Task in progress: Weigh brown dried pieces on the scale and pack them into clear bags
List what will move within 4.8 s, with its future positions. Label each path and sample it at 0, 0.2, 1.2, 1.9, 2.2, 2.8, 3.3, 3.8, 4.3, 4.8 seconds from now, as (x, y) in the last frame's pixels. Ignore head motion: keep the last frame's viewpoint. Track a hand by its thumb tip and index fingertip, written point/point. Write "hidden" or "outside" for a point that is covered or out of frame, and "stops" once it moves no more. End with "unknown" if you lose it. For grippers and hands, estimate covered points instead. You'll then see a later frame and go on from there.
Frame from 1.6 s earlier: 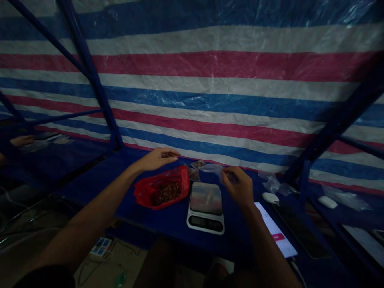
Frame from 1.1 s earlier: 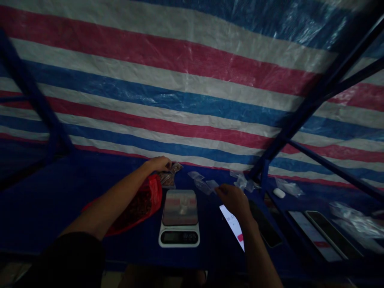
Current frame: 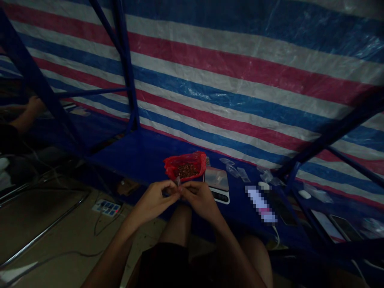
small clear zip bag: (179, 185) (179, 187) (187, 174) (197, 178) (195, 178) (195, 179) (194, 180) (195, 181) (198, 178) (198, 182)
left hand: (182, 193)/(179, 197) (182, 190)/(180, 198) (189, 172)/(186, 181) (197, 175)/(193, 184) (196, 176)/(192, 185) (195, 176)/(191, 186) (195, 177)/(191, 184) (194, 180)/(192, 186) (196, 178)/(193, 183) (192, 180)/(190, 183)
right hand: (177, 188)/(177, 193) (178, 191)/(176, 197) (188, 173)/(187, 178) (198, 177)/(194, 184) (196, 178)/(195, 185) (194, 179)/(194, 184) (192, 181)/(194, 186) (196, 184)/(196, 186) (198, 178)/(196, 183) (200, 181)/(201, 184)

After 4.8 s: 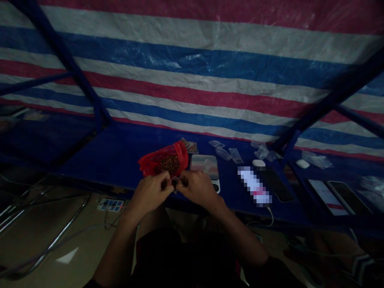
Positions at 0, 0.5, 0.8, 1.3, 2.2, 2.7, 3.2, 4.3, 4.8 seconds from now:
small clear zip bag: (175, 183) (170, 185) (170, 186) (166, 160) (163, 156) (160, 150) (217, 139) stops
small clear zip bag: (187, 144) (187, 144) (187, 144) (187, 144) (187, 144) (187, 144) hidden (187, 135) (188, 164)
left hand: (169, 182)/(167, 186) (176, 193)/(173, 176) (180, 193)/(178, 176) (171, 168)/(166, 156) (164, 160)/(164, 155) (166, 159)/(170, 147) (218, 147)/(220, 138) (186, 133)/(185, 138) (189, 170)/(184, 172)
right hand: (179, 181)/(181, 184) (176, 181)/(176, 186) (178, 182)/(182, 187) (213, 178)/(216, 187) (233, 181)/(233, 179) (236, 180)/(235, 179) (238, 179)/(234, 178) (237, 176)/(233, 180) (186, 171)/(187, 181)

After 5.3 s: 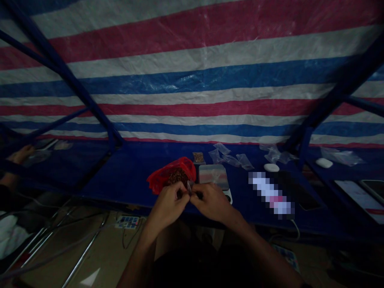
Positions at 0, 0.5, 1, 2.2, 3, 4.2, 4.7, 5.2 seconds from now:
red plastic bag of brown dried pieces: (172, 174) (172, 174) (172, 174) (172, 174) (177, 179) (177, 183) stops
small clear zip bag: (190, 188) (184, 197) (171, 184) (171, 176) (167, 181) (174, 182) (192, 183) (240, 153)
left hand: (186, 194)/(186, 197) (192, 216)/(180, 182) (176, 186)/(177, 178) (171, 186)/(173, 173) (168, 186)/(168, 178) (179, 187)/(181, 175) (189, 191)/(191, 172) (199, 161)/(201, 160)
right hand: (194, 194)/(195, 200) (190, 200)/(192, 207) (194, 195)/(200, 205) (208, 203)/(216, 210) (193, 187)/(192, 189) (189, 181)/(184, 179) (203, 178)/(201, 179) (244, 162)/(241, 157)

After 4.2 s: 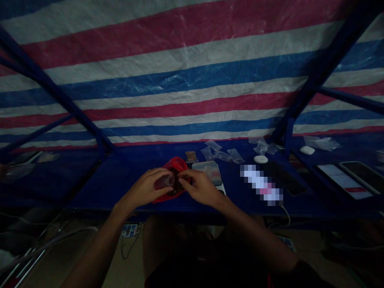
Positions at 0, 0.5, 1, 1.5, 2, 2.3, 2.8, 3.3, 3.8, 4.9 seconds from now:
small clear zip bag: (164, 182) (183, 181) (229, 148) (228, 146) (223, 148) (225, 144) (207, 140) (163, 171) (168, 169) (231, 147)
left hand: (171, 187)/(172, 175) (182, 189)/(182, 170) (191, 160)/(193, 158) (190, 160)/(192, 160) (187, 160)/(188, 162) (186, 160)/(188, 162) (184, 147)/(186, 149) (161, 161)/(167, 161) (164, 163)/(170, 160) (190, 162)/(192, 160)
right hand: (180, 179)/(175, 178) (194, 175)/(192, 176) (234, 156)/(231, 151) (240, 173)/(237, 171) (222, 148)/(223, 144) (228, 146)/(226, 146) (215, 143)/(213, 142) (174, 182)/(169, 182) (174, 178)/(172, 178) (230, 148)/(230, 151)

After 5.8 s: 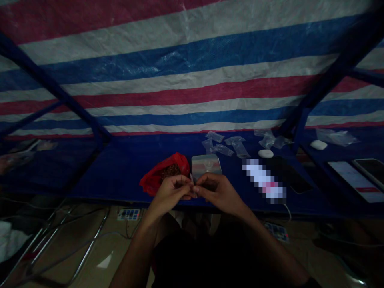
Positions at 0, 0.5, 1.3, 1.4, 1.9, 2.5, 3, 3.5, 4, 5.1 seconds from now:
small clear zip bag: (192, 182) (193, 188) (189, 188) (185, 187) (168, 176) (165, 169) (165, 168) (158, 169) (162, 154) (194, 144)
left hand: (195, 185)/(192, 187) (193, 188)/(192, 191) (195, 199)/(189, 172) (191, 193)/(188, 178) (177, 181)/(175, 173) (162, 176)/(163, 169) (162, 176)/(165, 167) (161, 176)/(165, 168) (171, 155)/(175, 143) (150, 159)/(154, 159)
right hand: (194, 188)/(197, 189) (194, 189)/(193, 194) (194, 187)/(192, 193) (194, 187)/(191, 192) (203, 179)/(203, 183) (215, 186)/(214, 190) (213, 187)/(212, 191) (215, 183)/(213, 188) (221, 178)/(220, 185) (189, 155)/(183, 156)

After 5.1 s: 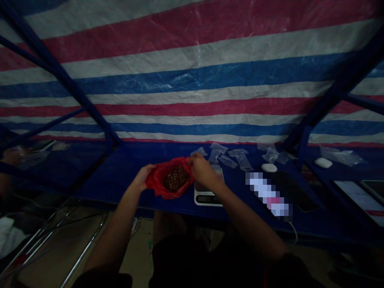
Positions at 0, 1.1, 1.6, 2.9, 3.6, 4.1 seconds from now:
left hand: (157, 166)/(160, 166) (173, 192)/(172, 181) (169, 184)/(172, 183) (173, 188)/(175, 181) stops
right hand: (195, 165)/(188, 165) (175, 190)/(172, 182) (174, 175)/(174, 175) (174, 174)/(175, 176) (215, 172)/(213, 174) (213, 175)/(211, 171)

